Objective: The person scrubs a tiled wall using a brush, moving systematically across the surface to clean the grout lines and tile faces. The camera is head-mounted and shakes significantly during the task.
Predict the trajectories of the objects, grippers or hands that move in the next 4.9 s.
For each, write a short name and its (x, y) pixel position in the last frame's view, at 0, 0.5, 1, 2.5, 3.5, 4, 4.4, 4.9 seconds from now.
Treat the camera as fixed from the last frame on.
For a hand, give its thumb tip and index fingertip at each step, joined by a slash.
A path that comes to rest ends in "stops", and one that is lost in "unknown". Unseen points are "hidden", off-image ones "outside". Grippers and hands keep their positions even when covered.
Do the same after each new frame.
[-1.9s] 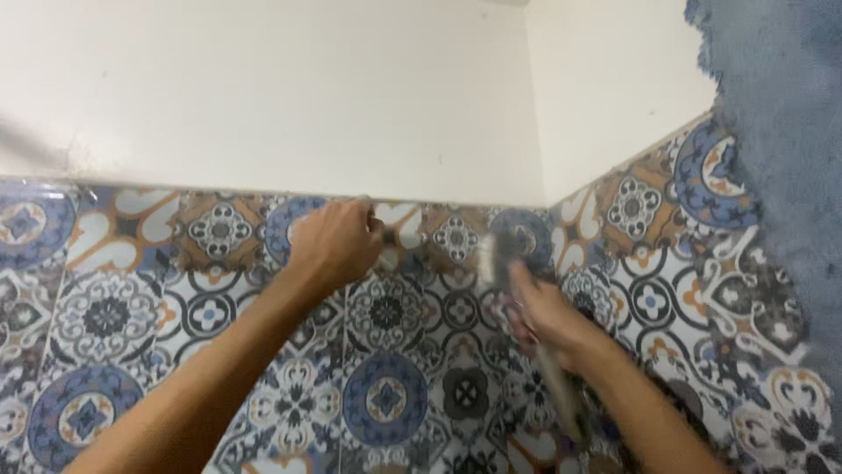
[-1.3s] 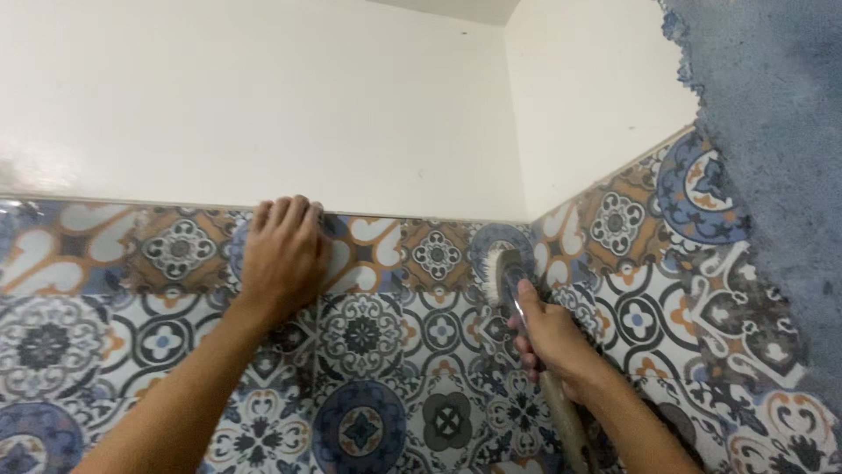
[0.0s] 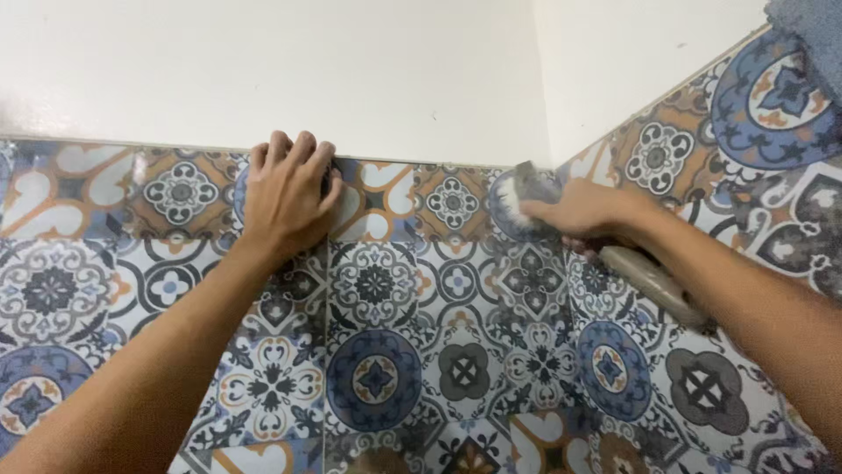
long-handled scrub brush with white bristles: (599, 244) (590, 231) (569, 233) (519, 216) (470, 225) (531, 203) (633, 243) (585, 246)
right hand: (526, 205)/(560, 213) (519, 206)/(557, 222) (497, 219)/(538, 237) (470, 208)/(512, 211) (417, 223)/(452, 237) (478, 190)/(513, 204) (553, 206)/(589, 234) (532, 182)/(572, 212)

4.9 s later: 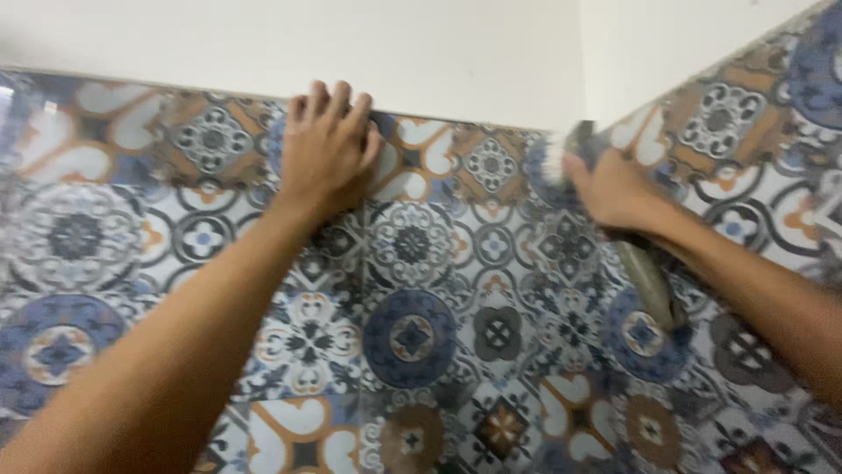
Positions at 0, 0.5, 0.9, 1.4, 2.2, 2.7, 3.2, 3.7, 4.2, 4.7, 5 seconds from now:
long-handled scrub brush with white bristles: (616, 224) (607, 266) (622, 247) (625, 237) (616, 201) (602, 208) (623, 219) (599, 221) (601, 182) (576, 183) (582, 193)
left hand: (373, 129)/(358, 102) (375, 136)/(359, 105) (373, 133)/(359, 107) (374, 136)/(360, 110) (374, 123)/(358, 97) (373, 102)/(356, 75) (372, 103)/(355, 76) (381, 113)/(365, 83) (386, 107)/(366, 77) (383, 117)/(364, 87) (380, 118)/(360, 86)
right hand: (567, 157)/(602, 191) (541, 191)/(580, 195) (564, 171)/(612, 158) (565, 170)/(607, 168) (562, 162)/(603, 163) (549, 156)/(586, 173) (546, 151)/(580, 163) (522, 158)/(557, 172) (540, 144)/(585, 167) (512, 151)/(542, 157) (513, 153)/(541, 153)

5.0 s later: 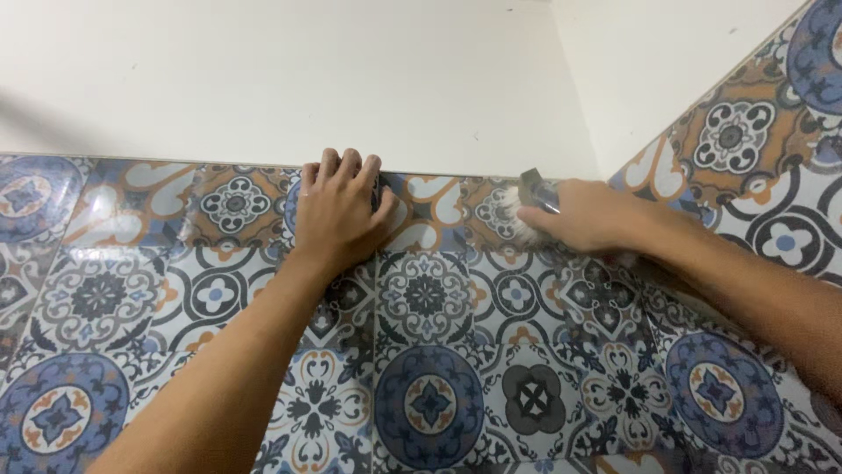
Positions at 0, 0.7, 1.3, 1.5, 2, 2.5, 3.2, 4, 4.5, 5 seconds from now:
long-handled scrub brush with white bristles: (605, 244) (583, 237) (537, 256) (608, 236) (531, 255) (584, 243) (520, 252) (540, 263) (526, 233) (574, 219)
right hand: (525, 212)/(556, 208) (523, 225)/(555, 222) (476, 243)/(503, 248) (539, 202)/(584, 213) (472, 235)/(514, 246) (518, 212)/(565, 221) (457, 236)/(495, 224) (477, 254)/(515, 250) (442, 220)/(484, 208) (499, 205)/(541, 200)

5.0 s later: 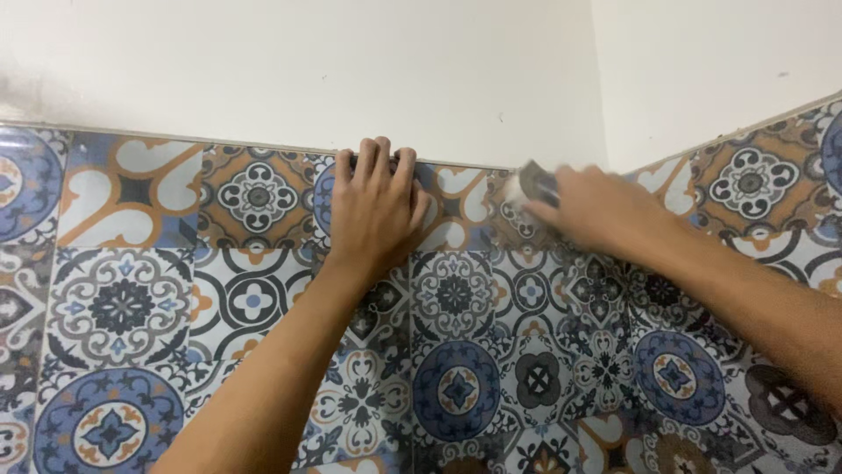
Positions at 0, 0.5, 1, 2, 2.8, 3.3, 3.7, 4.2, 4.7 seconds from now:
long-handled scrub brush with white bristles: (589, 224) (574, 236) (540, 247) (593, 247) (604, 260) (607, 239) (627, 243) (643, 235) (671, 251)
left hand: (418, 189)/(398, 162) (415, 192)/(396, 168) (420, 191)/(402, 165) (426, 193)/(398, 170) (428, 192)/(397, 168) (430, 193)/(398, 166) stops
right hand: (523, 204)/(558, 200) (513, 233)/(555, 233) (478, 231)/(511, 222) (534, 208)/(573, 216) (546, 232)/(580, 236) (553, 212)/(579, 222) (575, 216)/(610, 216) (582, 220)/(611, 225) (575, 234)/(613, 231)

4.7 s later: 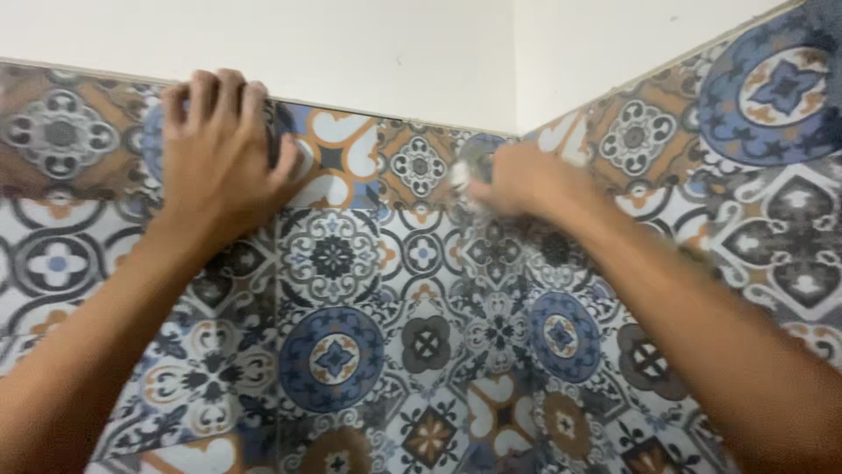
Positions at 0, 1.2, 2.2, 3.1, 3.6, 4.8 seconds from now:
long-handled scrub brush with white bristles: (553, 204) (408, 152) (482, 199) (70, 244) outside (72, 167)
left hand: (290, 136)/(245, 100) (257, 118)/(212, 68) (252, 126)/(209, 69) (101, 309)/outside outside (89, 149)/(45, 28)
right hand: (459, 184)/(502, 182) (325, 132)/(371, 131) (342, 193)/(379, 173) (70, 161)/(128, 180) (232, 109)/(261, 73) (259, 101)/(263, 98)

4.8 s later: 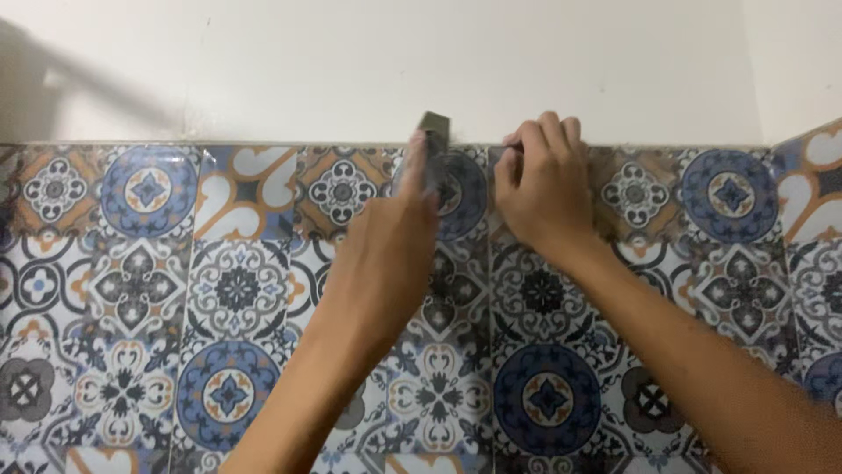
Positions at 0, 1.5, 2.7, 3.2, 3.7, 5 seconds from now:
long-handled scrub brush with white bristles: (410, 217) (344, 313) (424, 260) (395, 236) (375, 203) (420, 278)
left hand: (421, 204)/(405, 129) (363, 294)/(376, 212) (433, 265)/(447, 179) (404, 229)/(417, 151) (403, 195)/(402, 127) (428, 284)/(457, 203)
right hand: (511, 153)/(514, 149) (506, 150)/(513, 149) (531, 166)/(531, 144) (533, 162)/(531, 148) (535, 157)/(531, 142) (530, 159)/(537, 151)

